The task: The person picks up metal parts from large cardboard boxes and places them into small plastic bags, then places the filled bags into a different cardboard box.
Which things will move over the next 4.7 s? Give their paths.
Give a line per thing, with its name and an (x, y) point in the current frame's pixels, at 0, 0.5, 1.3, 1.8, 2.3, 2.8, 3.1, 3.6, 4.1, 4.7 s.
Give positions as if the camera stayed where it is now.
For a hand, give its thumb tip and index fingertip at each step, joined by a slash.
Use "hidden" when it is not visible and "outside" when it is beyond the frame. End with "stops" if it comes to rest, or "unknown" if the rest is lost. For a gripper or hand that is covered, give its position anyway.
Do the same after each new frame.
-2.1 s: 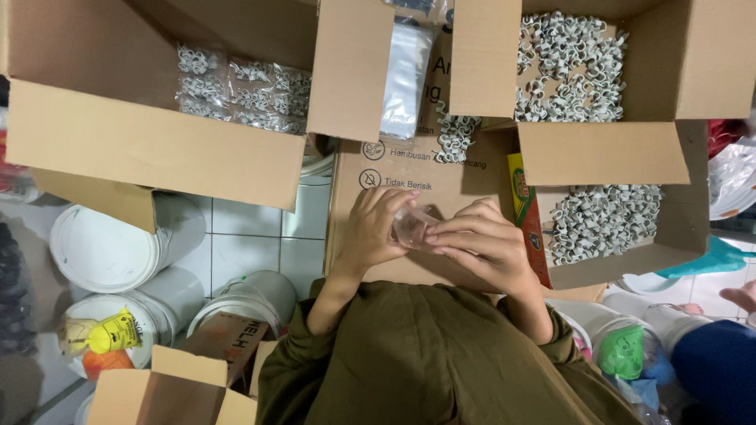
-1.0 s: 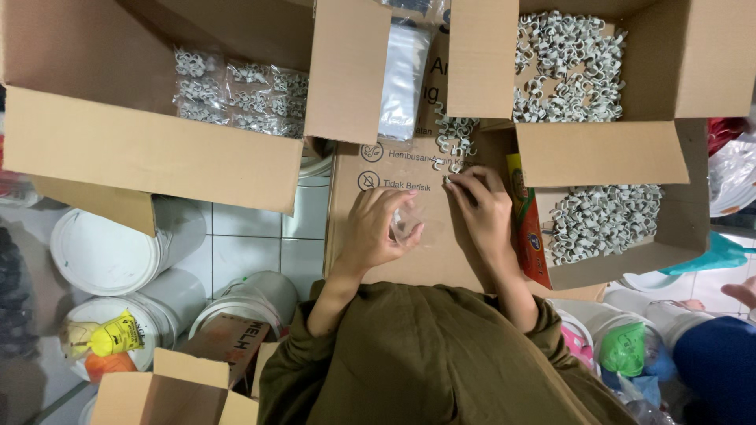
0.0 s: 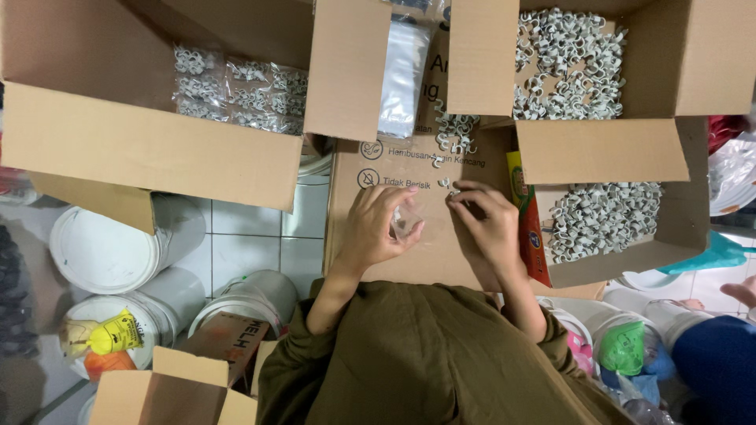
small white cable clips: (455, 194) (477, 214) (400, 222) hidden hidden hidden hidden hidden hidden hidden
small white cable clips: (444, 183) (444, 183) (444, 183) (441, 184) (438, 184) (469, 211) (423, 229) hidden hidden hidden
left hand: (422, 223)/(413, 189) (420, 225)/(412, 191) (427, 228)/(414, 191) (423, 225)/(414, 191) (422, 223)/(413, 190) (421, 227)/(412, 189) (426, 239)/(412, 191) (430, 250)/(417, 192) (422, 234)/(414, 189) (421, 225)/(414, 191)
right hand: (454, 204)/(455, 195) (482, 222)/(490, 216) (464, 215)/(464, 208) (433, 186)/(434, 160) (443, 190)/(443, 179) (483, 212)/(479, 206) (425, 242)/(433, 232) (422, 254)/(429, 238) (453, 228)/(454, 223) (467, 166)/(476, 145)

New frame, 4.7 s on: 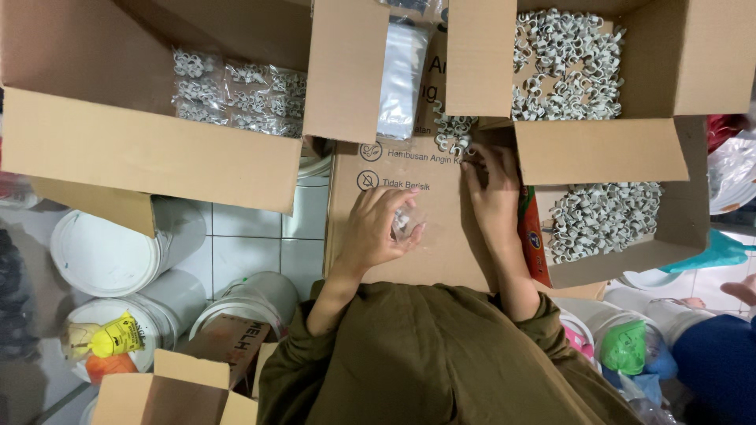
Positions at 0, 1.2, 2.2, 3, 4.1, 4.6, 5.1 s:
small white cable clips: (468, 155) (461, 193) hidden hidden hidden hidden hidden
small white cable clips: hidden hidden (450, 161) (445, 186) hidden hidden hidden
small white cable clips: hidden hidden hidden (440, 151) (440, 151) (434, 154) (443, 190)
right hand: (467, 166)/(477, 145) (465, 196)/(462, 181) (446, 173)/(456, 150) (448, 193)/(447, 183) (456, 199)/(458, 187) (430, 165)/(434, 142) (444, 195)/(444, 186)

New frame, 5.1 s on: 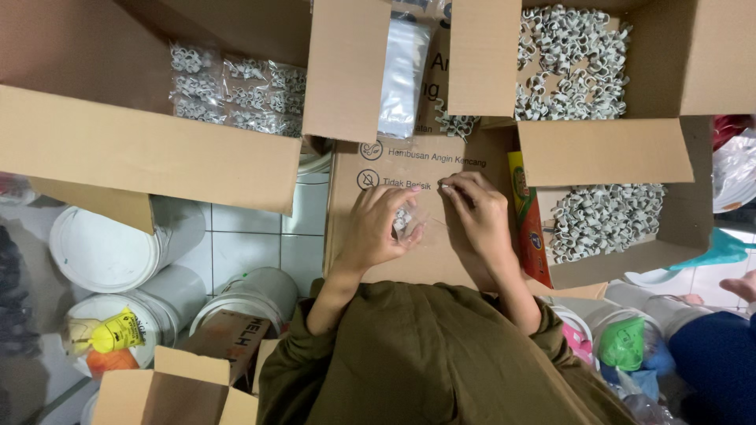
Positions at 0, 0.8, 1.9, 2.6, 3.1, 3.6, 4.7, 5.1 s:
small white cable clips: (446, 187) (436, 232) hidden hidden hidden hidden hidden hidden
small white cable clips: hidden hidden (463, 131) (460, 139) (464, 160) (465, 172) (433, 238) hidden
left hand: (422, 226)/(417, 188) (428, 241)/(415, 186) (424, 222)/(418, 185) (422, 223)/(416, 185) (424, 223)/(418, 186) (424, 224)/(418, 186) (424, 236)/(416, 185) (425, 230)/(414, 184)
right hand: (447, 191)/(447, 182) (438, 239)/(441, 226) (460, 151)/(470, 127) (460, 153)/(473, 138) (458, 166)/(469, 155) (458, 174)/(466, 164) (433, 240)/(442, 227) (460, 192)/(460, 181)

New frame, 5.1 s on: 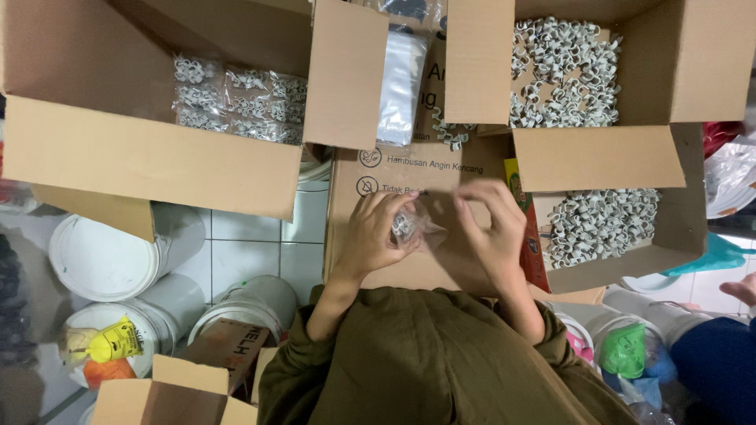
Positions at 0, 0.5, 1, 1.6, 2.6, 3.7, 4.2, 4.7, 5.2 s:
small clear plastic bag: (409, 227) (408, 229) (407, 227) (411, 229) (414, 219) (415, 206) stops
small white cable clips: hidden (455, 144) (463, 154) (430, 239) hidden hidden hidden hidden hidden
left hand: (424, 237)/(414, 192) (423, 231)/(416, 194) (423, 231)/(417, 194) (424, 244)/(415, 194) (434, 241)/(393, 177) (422, 222)/(419, 188) (411, 209)/(416, 187) (401, 197)/(415, 194) (405, 204)/(413, 196)
right hand: (458, 200)/(458, 189) (452, 165)/(466, 144) (461, 157)/(467, 143) (435, 247)/(436, 233) (419, 210)/(430, 167) (425, 199)/(427, 192) (435, 186)/(433, 179) (437, 191)/(434, 180) (437, 192)/(436, 187)

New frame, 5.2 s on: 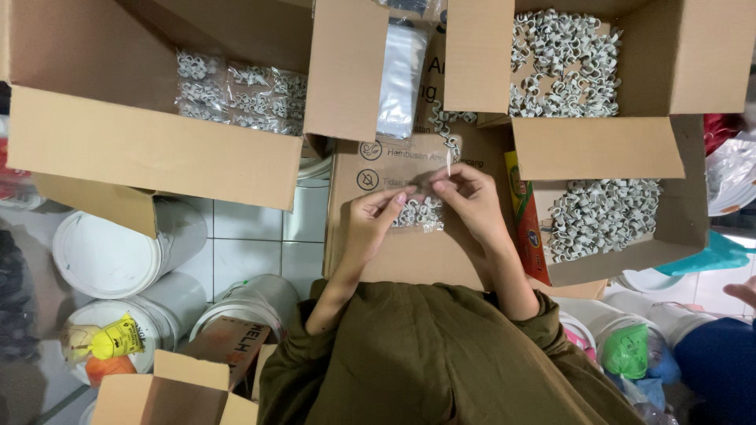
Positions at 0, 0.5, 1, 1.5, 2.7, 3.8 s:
small clear plastic bag: (417, 201) (419, 208) (415, 211) (413, 203) (423, 208) (419, 246)
left hand: (403, 198)/(411, 190) (398, 222)/(406, 217) (396, 226)/(394, 222) (397, 201)/(393, 199) (421, 226)/(426, 194) (415, 251)/(416, 239)
right hand: (435, 186)/(434, 181) (445, 219)/(442, 212) (440, 220)/(439, 212) (436, 199)/(438, 194) (434, 211)/(438, 187) (430, 233)/(423, 224)

